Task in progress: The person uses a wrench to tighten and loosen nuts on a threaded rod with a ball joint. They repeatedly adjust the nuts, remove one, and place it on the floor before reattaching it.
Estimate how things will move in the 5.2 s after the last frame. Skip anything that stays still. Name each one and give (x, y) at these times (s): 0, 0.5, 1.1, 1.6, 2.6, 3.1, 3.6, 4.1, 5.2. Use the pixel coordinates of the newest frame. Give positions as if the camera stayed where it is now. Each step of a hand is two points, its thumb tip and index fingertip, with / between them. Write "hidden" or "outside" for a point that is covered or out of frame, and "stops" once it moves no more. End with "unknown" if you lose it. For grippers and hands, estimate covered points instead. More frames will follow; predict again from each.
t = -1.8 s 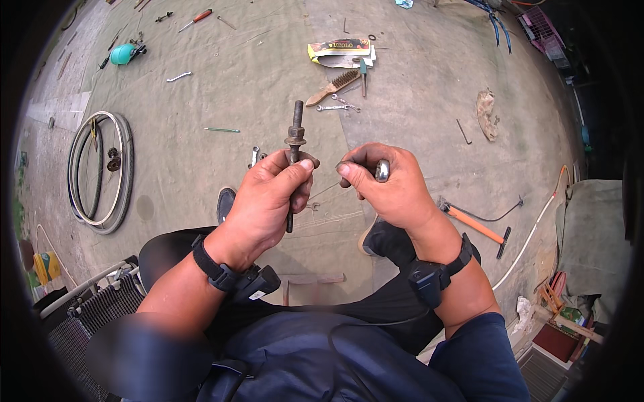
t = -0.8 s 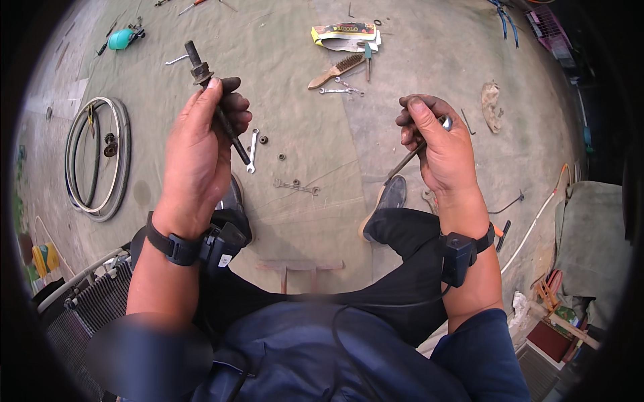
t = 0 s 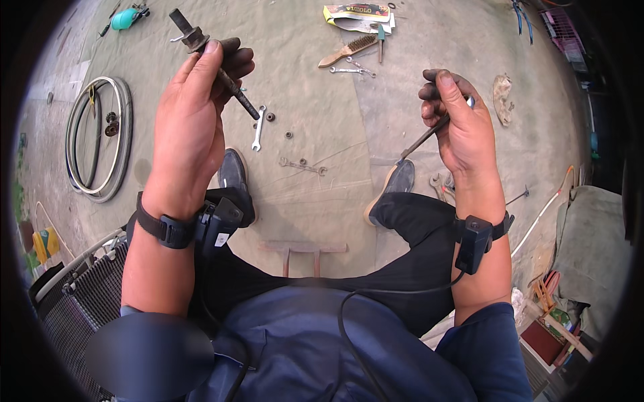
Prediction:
threaded metal rod with cone nut: (215, 66) (220, 68) (220, 69) (249, 87) (303, 126) (320, 143) (327, 145) (330, 145) (339, 144)
long silver combination wrench: (434, 129) (433, 128) (432, 127) (397, 130) (329, 131) stops
left hand: (209, 46)/(235, 45) (218, 47)/(242, 48) (220, 49)/(243, 51) (233, 61)/(264, 67) (312, 126)/(321, 115) (275, 131)/(302, 105) (281, 137)/(303, 105) (276, 129)/(276, 100) (283, 135)/(283, 113)

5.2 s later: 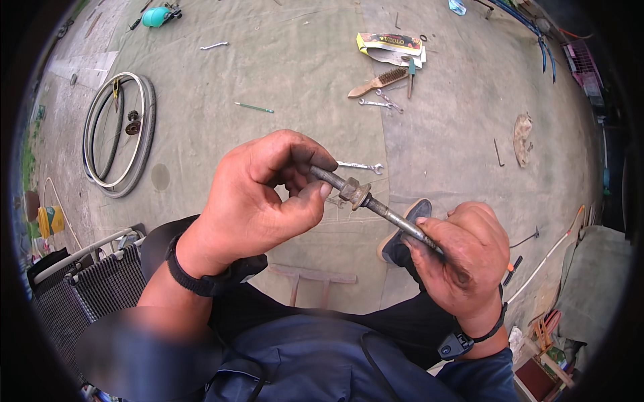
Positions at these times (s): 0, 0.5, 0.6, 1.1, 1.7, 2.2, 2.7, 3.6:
threaded metal rod with cone nut: (374, 206) (376, 205) (376, 204) (373, 204) (382, 202) (441, 172) (454, 151) (425, 139)
left hand: (321, 190)/(323, 167) (322, 189)/(325, 167) (323, 189)/(326, 167) (321, 179)/(323, 173) (332, 171)/(341, 169) (298, 123)/(291, 122) (270, 153)/(269, 150) (280, 142)/(278, 141)
right hand: (417, 246)/(426, 227) (422, 243)/(430, 223) (421, 240)/(431, 224) (424, 237)/(429, 221) (398, 225)/(405, 205) (442, 174)/(431, 172) (456, 147)/(453, 151) (419, 137)/(423, 135)

